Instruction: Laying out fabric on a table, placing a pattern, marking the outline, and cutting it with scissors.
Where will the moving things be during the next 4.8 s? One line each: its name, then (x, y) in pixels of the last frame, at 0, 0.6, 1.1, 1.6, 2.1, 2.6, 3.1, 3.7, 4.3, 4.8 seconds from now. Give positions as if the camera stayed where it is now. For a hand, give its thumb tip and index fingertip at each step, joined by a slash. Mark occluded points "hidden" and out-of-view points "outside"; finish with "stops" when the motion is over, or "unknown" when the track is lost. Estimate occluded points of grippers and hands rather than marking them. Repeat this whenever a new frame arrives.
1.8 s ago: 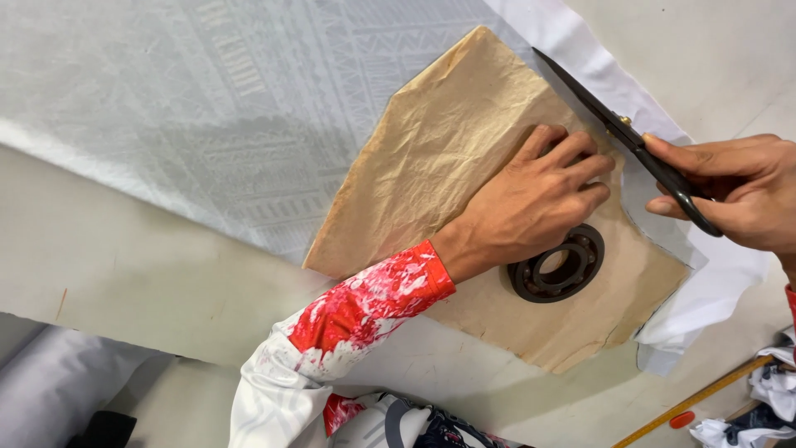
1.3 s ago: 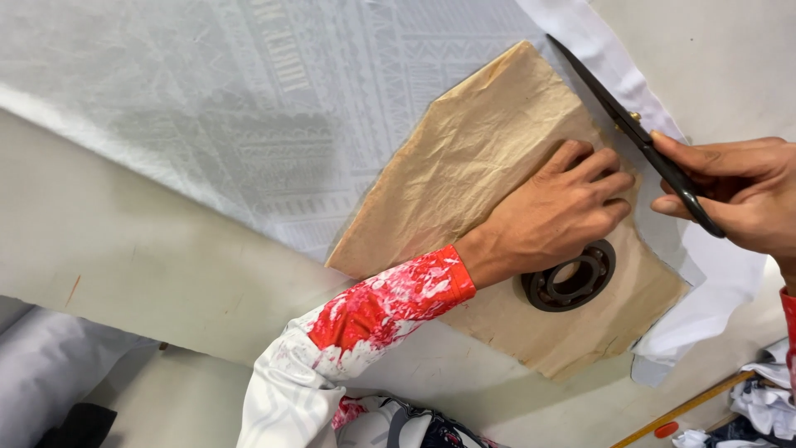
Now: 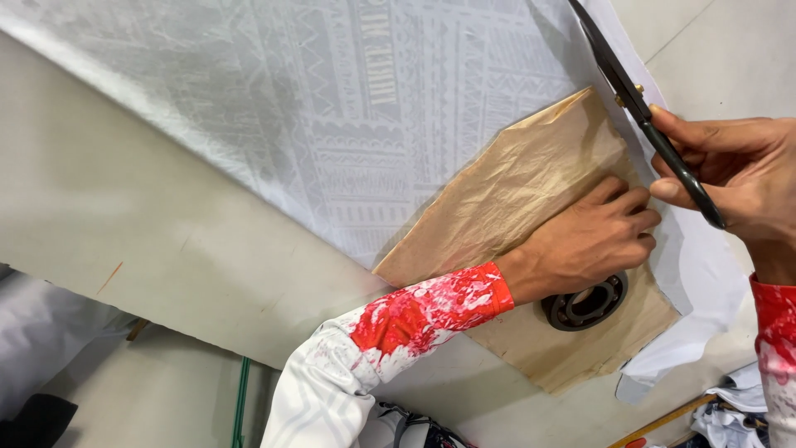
black tailor's scissors: (636, 106) (622, 74) (607, 43) outside outside outside outside outside outside outside
left hand: (631, 231)/(616, 253) (631, 233)/(613, 256) (633, 237)/(613, 261) (627, 236)/(610, 263) (629, 242)/(614, 265) (631, 242)/(615, 265) (631, 239)/(617, 266) (629, 239)/(619, 266) (636, 243)/(627, 262) (659, 228)/(645, 255)
right hand: (649, 184)/(658, 104) (631, 153)/(642, 68) (621, 128)/(627, 44) (614, 87)/(612, 3) (604, 55)/outside (591, 18)/outside outside outside outside outside

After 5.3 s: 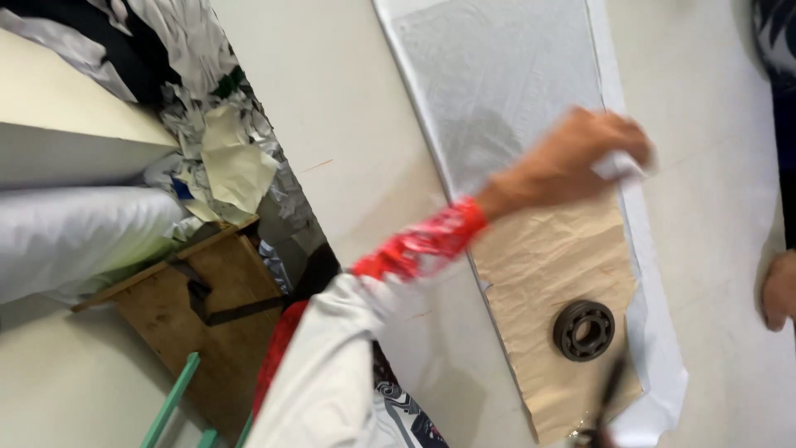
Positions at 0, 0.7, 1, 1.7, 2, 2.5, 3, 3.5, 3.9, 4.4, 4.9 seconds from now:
black tailor's scissors: (532, 139) (344, 237) (338, 195) (311, 30) (326, 30) (325, 41) (339, 33) (356, 29) (376, 14) (401, 5) outside
long white fabric offcut strip: (622, 165) outside stops
left hand: (630, 176)/(641, 176) outside outside outside outside outside outside outside outside outside outside

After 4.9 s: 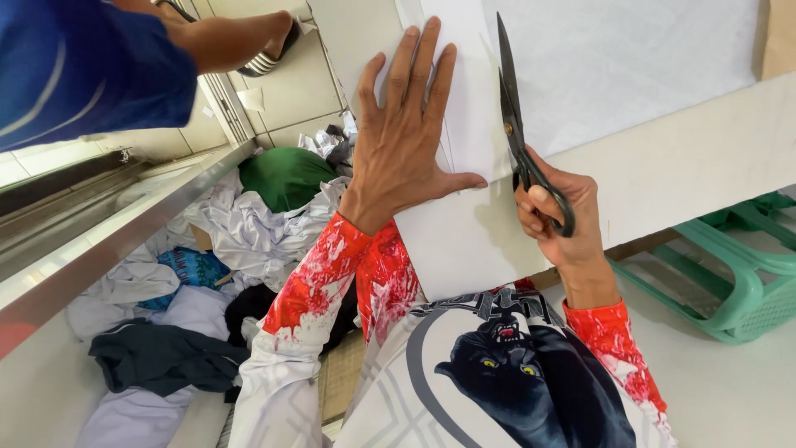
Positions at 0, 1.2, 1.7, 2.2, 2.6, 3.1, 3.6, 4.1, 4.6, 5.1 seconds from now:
black tailor's scissors: (515, 134) (501, 91) (497, 66) (497, 36) (493, 12) outside outside (579, 194) (758, 209) outside
long white fabric offcut strip: (473, 87) (473, 87) (473, 87) (473, 87) (473, 87) (473, 87) (473, 87) outside outside outside
left hand: (491, 182)/(451, 47) (489, 177)/(447, 49) (484, 179)/(445, 48) (482, 180)/(441, 51) (481, 183)/(439, 50) (480, 184)/(439, 48) (489, 177)/(440, 48) outside (338, 247)/(334, 243) (522, 343)/(523, 333)
right hand: (528, 189)/(518, 149) (511, 156)/(510, 110) (509, 130)/(508, 84) (515, 95)/(506, 55) (516, 68)/(494, 45) (512, 38)/(490, 18) (492, 23)/outside (583, 260)/(587, 203) (739, 269)/(725, 227) outside

